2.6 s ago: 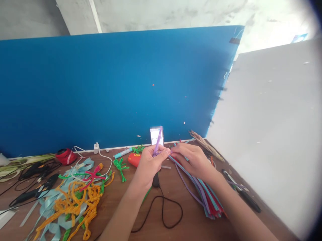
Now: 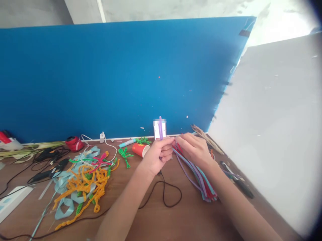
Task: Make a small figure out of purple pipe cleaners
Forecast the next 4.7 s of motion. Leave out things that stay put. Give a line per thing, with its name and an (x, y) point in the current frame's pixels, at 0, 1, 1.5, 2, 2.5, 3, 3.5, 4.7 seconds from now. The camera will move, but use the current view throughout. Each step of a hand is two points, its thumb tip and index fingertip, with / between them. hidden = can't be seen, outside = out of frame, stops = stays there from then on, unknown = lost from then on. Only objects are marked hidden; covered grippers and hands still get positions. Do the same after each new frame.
purple pipe cleaner figure: (162, 136) (157, 135) (159, 136) (158, 136) (171, 143) (166, 140) (166, 144) (170, 143)
left hand: (176, 139)/(173, 145) (174, 139)/(166, 146) (173, 135)/(168, 144) (174, 137)/(168, 147) (179, 143)/(180, 141) (176, 141)/(170, 152) (179, 156)/(170, 161) (177, 145)/(175, 153)
right hand: (179, 142)/(172, 142) (173, 145)/(172, 147) (176, 143)/(171, 145) (177, 143)/(174, 145) (180, 138)/(183, 149) (175, 145)/(175, 146) (185, 155)/(180, 159) (184, 154)/(180, 156)

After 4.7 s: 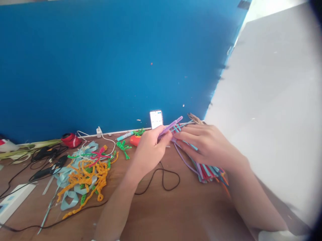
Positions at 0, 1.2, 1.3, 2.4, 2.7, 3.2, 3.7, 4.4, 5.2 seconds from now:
purple pipe cleaner figure: (166, 131) (162, 127) (163, 128) (168, 124) (162, 126) (171, 131) (170, 128) (170, 129) (165, 126)
left hand: (172, 132)/(170, 141) (172, 128)/(168, 137) (173, 130)/(168, 138) (168, 126)/(166, 130) (170, 126)/(168, 132) (178, 134)/(176, 138) (175, 131)/(174, 135) (175, 130)/(174, 135) (174, 126)/(172, 133)
right hand: (179, 141)/(176, 143) (176, 132)/(172, 134) (176, 133)/(170, 135) (171, 128)/(171, 133) (171, 128)/(171, 132) (179, 131)/(172, 131) (175, 128)/(173, 131) (175, 130)/(172, 131) (179, 126)/(175, 129)

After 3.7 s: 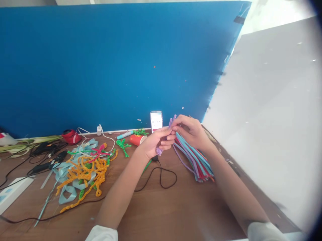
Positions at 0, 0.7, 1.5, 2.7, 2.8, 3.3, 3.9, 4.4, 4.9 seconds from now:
purple pipe cleaner figure: (170, 127) (169, 127) (165, 125) (163, 129) (162, 127) (166, 119) (177, 129) (176, 128) (173, 127)
left hand: (174, 130)/(173, 134) (174, 129)/(173, 134) (174, 125)/(171, 132) (176, 130)/(171, 137) (175, 128)/(171, 135) (168, 121)/(166, 127) (175, 133)/(172, 140) (177, 132)/(174, 140) (174, 129)/(172, 137)
right hand: (174, 127)/(172, 129) (174, 129)/(171, 130) (178, 125)/(174, 128) (176, 132)/(175, 136) (176, 129)/(176, 133) (181, 122)/(182, 129) (177, 124)/(179, 129) (180, 119)/(182, 131) (177, 131)/(177, 130)

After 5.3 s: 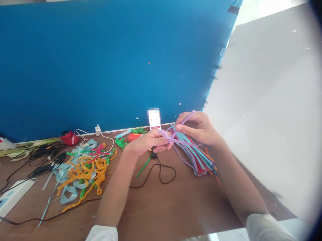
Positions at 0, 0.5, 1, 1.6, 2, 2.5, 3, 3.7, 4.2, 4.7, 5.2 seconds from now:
purple pipe cleaner figure: (172, 139) (160, 117) (160, 116) (162, 116) (162, 116) (162, 115) (171, 125) (171, 124) (170, 129) (173, 128) (173, 124)
left hand: (172, 139)/(169, 149) (160, 117)/(163, 128) (161, 120)/(164, 123) (164, 121)/(165, 125) (162, 120)/(166, 126) (164, 118)/(164, 126) (169, 130)/(166, 137) (172, 129)/(172, 136) (170, 131)/(170, 142) (174, 131)/(172, 141) (173, 127)/(170, 135)
right hand: (176, 129)/(176, 131) (172, 123)/(171, 128) (171, 123)/(168, 125) (171, 124)/(168, 126) (171, 124)/(169, 126) (173, 123)/(173, 129) (177, 123)/(174, 127) (180, 115)/(175, 110) (174, 136)/(166, 124) (172, 136)/(170, 128) (175, 125)/(177, 131)

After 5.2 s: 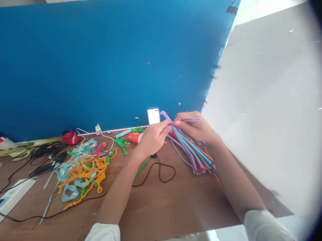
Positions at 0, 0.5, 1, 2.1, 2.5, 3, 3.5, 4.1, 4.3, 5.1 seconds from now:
purple pipe cleaner figure: (172, 123) (159, 116) (163, 119) (169, 122) (173, 125) (175, 132) (175, 133) (174, 128) (176, 128) (171, 124)
left hand: (172, 126)/(170, 135) (161, 118)/(162, 126) (164, 119)/(163, 123) (173, 123)/(169, 130) (173, 122)/(174, 130) (176, 127)/(180, 135) (177, 129)/(177, 134) (176, 123)/(176, 133) (178, 124)/(177, 133) (172, 121)/(172, 128)
right hand: (174, 125)/(176, 130) (174, 113)/(173, 112) (169, 126)/(166, 121) (176, 116)/(177, 119) (184, 122)/(179, 120) (180, 133)/(175, 131) (180, 129)/(177, 133) (181, 124)/(179, 129) (182, 125)/(180, 130) (177, 122)/(175, 125)

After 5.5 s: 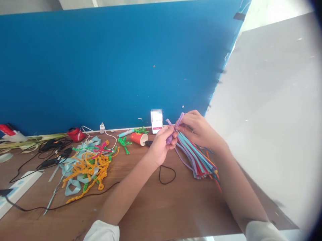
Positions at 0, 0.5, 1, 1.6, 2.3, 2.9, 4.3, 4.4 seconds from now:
left hand: (177, 125)/(175, 131) (171, 127)/(174, 130) (175, 124)/(171, 133) (176, 127)/(179, 134) (176, 126)/(175, 132) (171, 133)/(172, 133) (179, 129)/(178, 134) (175, 126)/(174, 134)
right hand: (177, 127)/(180, 131) (172, 125)/(177, 129) (180, 122)/(177, 125) (180, 130)/(175, 129) (175, 125)/(177, 131) (171, 125)/(177, 134) (176, 128)/(178, 132) (174, 124)/(177, 130)

